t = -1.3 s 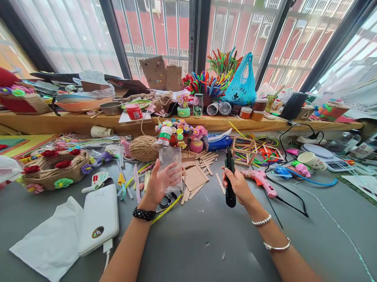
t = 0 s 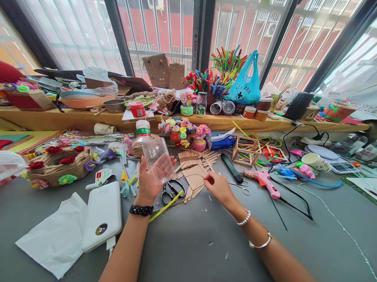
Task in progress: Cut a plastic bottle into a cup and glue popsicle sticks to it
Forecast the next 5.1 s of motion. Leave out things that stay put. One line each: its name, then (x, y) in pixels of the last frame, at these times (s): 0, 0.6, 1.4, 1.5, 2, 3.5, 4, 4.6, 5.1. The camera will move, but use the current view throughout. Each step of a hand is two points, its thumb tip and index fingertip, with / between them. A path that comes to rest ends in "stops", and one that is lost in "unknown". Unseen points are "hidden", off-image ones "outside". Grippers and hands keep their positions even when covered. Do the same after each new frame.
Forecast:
clear plastic bottle with green label: (154, 154) (149, 153) (138, 161) (139, 160) (142, 158) (182, 153) (181, 152) (186, 155) (195, 161)
large black-handled scissors: (171, 190) (171, 190) (175, 186) (178, 187) (198, 188) (237, 167) (225, 182) (225, 178) (224, 179)
left hand: (146, 156)/(166, 154) (140, 157)/(160, 153) (128, 162)/(153, 150) (127, 162)/(154, 150) (130, 161)/(158, 151) (182, 167)/(178, 161) (183, 171)/(173, 160) (185, 174)/(174, 158) (190, 179)/(182, 159)
right hand: (206, 182)/(203, 184) (182, 184)/(184, 182) (175, 187)/(177, 192) (183, 190)/(183, 195) (201, 197)/(204, 203) (236, 188)/(233, 184) (233, 205)/(231, 195) (231, 200)/(236, 193) (229, 203)/(235, 195)

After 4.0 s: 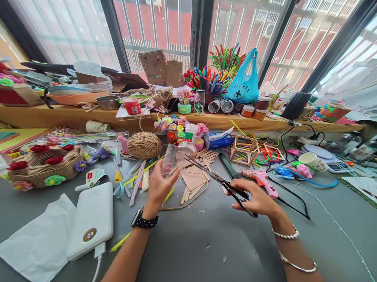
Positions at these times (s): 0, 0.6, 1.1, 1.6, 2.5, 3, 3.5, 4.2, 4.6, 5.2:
clear plastic bottle with green label: (178, 152) (183, 154) (192, 160) (189, 159) (177, 155) (177, 154) (163, 164) (164, 161) (177, 178) (181, 181)
large black-handled scissors: (224, 184) (224, 180) (222, 181) (216, 179) (228, 167) (234, 168) (224, 171) (228, 167) (228, 167) (224, 170)
left hand: (180, 171)/(169, 160) (182, 175)/(171, 158) (187, 179)/(179, 159) (183, 175)/(174, 157) (177, 168)/(168, 162) (180, 170)/(171, 161) (174, 178)/(159, 170) (173, 175)/(163, 170) (175, 173)/(163, 168) (198, 160)/(198, 157)
right hand: (231, 206)/(229, 195) (229, 201)/(234, 193) (227, 204)/(233, 196) (220, 205)/(227, 196) (232, 186)/(234, 181) (237, 186)/(229, 189) (234, 184)/(233, 183) (239, 181)/(237, 179) (240, 179)/(239, 180) (237, 180)/(236, 182)

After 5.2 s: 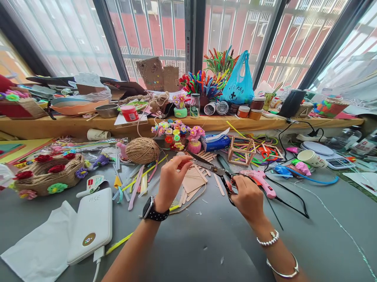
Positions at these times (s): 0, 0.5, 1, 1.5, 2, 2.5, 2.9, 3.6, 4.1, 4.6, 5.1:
clear plastic bottle with green label: (176, 184) (176, 184) (176, 184) (176, 184) (176, 184) (176, 184) (176, 184) (176, 184) (176, 184) (181, 188) (185, 180)
large black-handled scissors: (219, 172) (217, 172) (217, 172) (217, 173) (217, 174) (218, 171) (214, 175) (219, 171) (230, 169) stops
left hand: (192, 163)/(192, 160) (192, 163)/(191, 163) (197, 166)/(195, 167) (195, 165)/(195, 162) (191, 163)/(193, 164) (190, 161)/(189, 163) (193, 163)/(188, 165) (177, 160)/(177, 167) (163, 172)/(157, 184) (186, 181)/(180, 191) (181, 175)/(181, 177)
right hand: (232, 181)/(231, 183) (231, 181)/(231, 184) (230, 181)/(231, 184) (231, 181)/(231, 183) (229, 181)/(231, 184) (231, 180)/(232, 184) (229, 183)/(229, 186) (234, 183)/(230, 184) (224, 183)/(229, 186) (225, 187)/(223, 183) (227, 186)/(226, 184)

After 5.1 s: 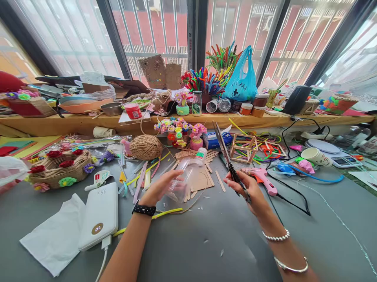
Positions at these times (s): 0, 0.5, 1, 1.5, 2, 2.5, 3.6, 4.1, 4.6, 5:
clear plastic bottle with green label: (186, 175) (179, 162) (181, 164) (188, 165) (195, 170) (195, 170) (193, 170) (195, 170) (189, 167) (185, 163)
large black-handled scissors: (230, 166) (225, 185) (226, 183) (224, 185) (219, 186) (217, 186) (217, 187) (216, 188) stops
left hand: (183, 171)/(184, 173) (176, 167)/(180, 159) (181, 173)/(183, 161) (189, 183)/(187, 161) (191, 187)/(188, 163) (191, 186)/(187, 163) (189, 184)/(182, 161) (187, 185)/(181, 160) (185, 185)/(179, 160) (183, 183)/(177, 159)
right hand: (227, 182)/(227, 180) (230, 204)/(232, 197) (232, 202)/(234, 193) (232, 209)/(233, 197) (228, 214)/(233, 203) (229, 209)/(234, 205) (236, 209)/(234, 206) (227, 209)/(231, 206) (234, 211)/(233, 210) (226, 210)/(229, 209)

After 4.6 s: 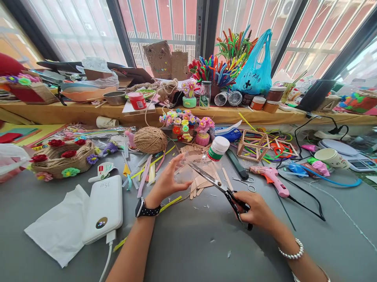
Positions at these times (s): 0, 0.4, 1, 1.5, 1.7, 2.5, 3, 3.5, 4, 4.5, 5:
clear plastic bottle with green label: (197, 163) (193, 159) (200, 165) (198, 160) (199, 165) (199, 163) (199, 165) (188, 162) stops
left hand: (191, 181)/(185, 155) (189, 179)/(184, 154) (188, 178)/(182, 153) (187, 175)/(181, 152) (187, 176)/(182, 152) (190, 177)/(184, 155) (191, 178)/(184, 154) (188, 173)/(179, 151) (187, 169)/(178, 150) stops
right hand: (242, 211)/(242, 210) (234, 209)/(237, 209) (238, 210)/(239, 212) (235, 211)/(241, 210) (233, 210)/(240, 211) (230, 213)/(230, 201) (229, 210)/(233, 208) (228, 210)/(230, 210) (227, 212)/(230, 208) (231, 212)/(234, 212) (225, 212)/(230, 208)

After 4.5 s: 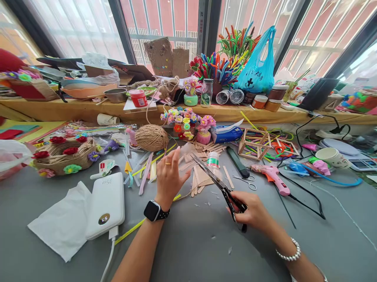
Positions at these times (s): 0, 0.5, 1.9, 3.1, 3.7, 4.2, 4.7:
left hand: (189, 168)/(179, 149) (189, 167)/(181, 148) (177, 157)/(178, 152) (176, 158)/(178, 150) (179, 159)/(180, 153) (178, 158)/(181, 155) (180, 160)/(181, 155)

